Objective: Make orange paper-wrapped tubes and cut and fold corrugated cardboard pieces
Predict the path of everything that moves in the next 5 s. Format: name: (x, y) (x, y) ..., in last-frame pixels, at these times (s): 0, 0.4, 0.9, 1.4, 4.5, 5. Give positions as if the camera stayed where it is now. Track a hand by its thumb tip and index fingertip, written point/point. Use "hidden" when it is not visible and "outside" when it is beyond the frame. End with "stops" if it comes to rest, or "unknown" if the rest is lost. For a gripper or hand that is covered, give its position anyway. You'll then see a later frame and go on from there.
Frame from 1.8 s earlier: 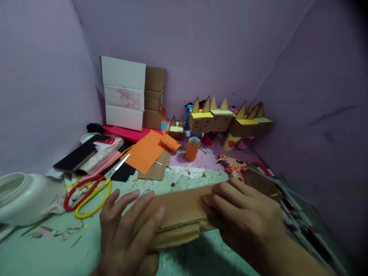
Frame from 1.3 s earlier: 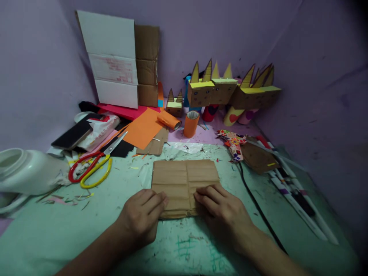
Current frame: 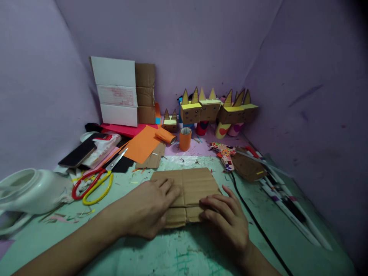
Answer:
large corrugated cardboard with red print: (185, 207) (188, 193) (186, 201) (190, 178) (230, 173) (230, 174)
small cardboard piece with red characters and black numbers: (187, 179) (162, 144) (127, 141) stops
scissors with red and yellow handles: (101, 178) (101, 178) (101, 178) (101, 178) hidden (155, 195)
left hand: (164, 212)/(182, 191) (135, 158)/(149, 143) (136, 153)/(136, 144) (155, 170)/(152, 172) unknown
right hand: (206, 211)/(201, 216) (221, 204)/(212, 206) (200, 176)/(199, 165) unknown

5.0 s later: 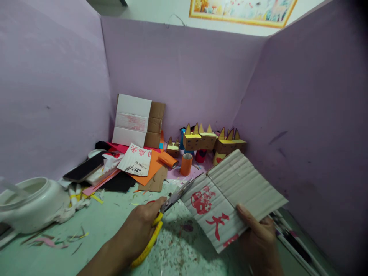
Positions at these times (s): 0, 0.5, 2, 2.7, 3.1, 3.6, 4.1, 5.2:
large corrugated cardboard with red print: (230, 199) (226, 202) (222, 205) (214, 205) (212, 205) (208, 209) (210, 207) (193, 245)
scissors with red and yellow handles: (160, 215) (160, 214) (160, 218) (156, 216) (156, 213) (118, 182) (110, 188) (110, 188)
left hand: (161, 218)/(174, 203) (154, 222)/(169, 201) (158, 226)/(171, 211) (158, 226)/(155, 229) (166, 218)/(154, 230) (117, 187)/(117, 175) (143, 209)/(140, 212) outside
right hand: (237, 203)/(237, 192) (233, 207)/(231, 194) (229, 209)/(227, 197) (221, 207)/(222, 208) (219, 207)/(220, 208) (217, 204)/(219, 203) (219, 205)/(222, 198) outside

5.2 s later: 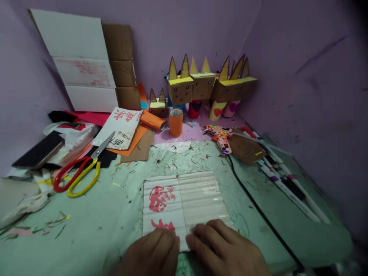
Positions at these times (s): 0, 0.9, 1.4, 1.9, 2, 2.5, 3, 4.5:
large corrugated cardboard with red print: (184, 211) (185, 221) (184, 216) (182, 211) (183, 211) (181, 211) (179, 208) (188, 213)

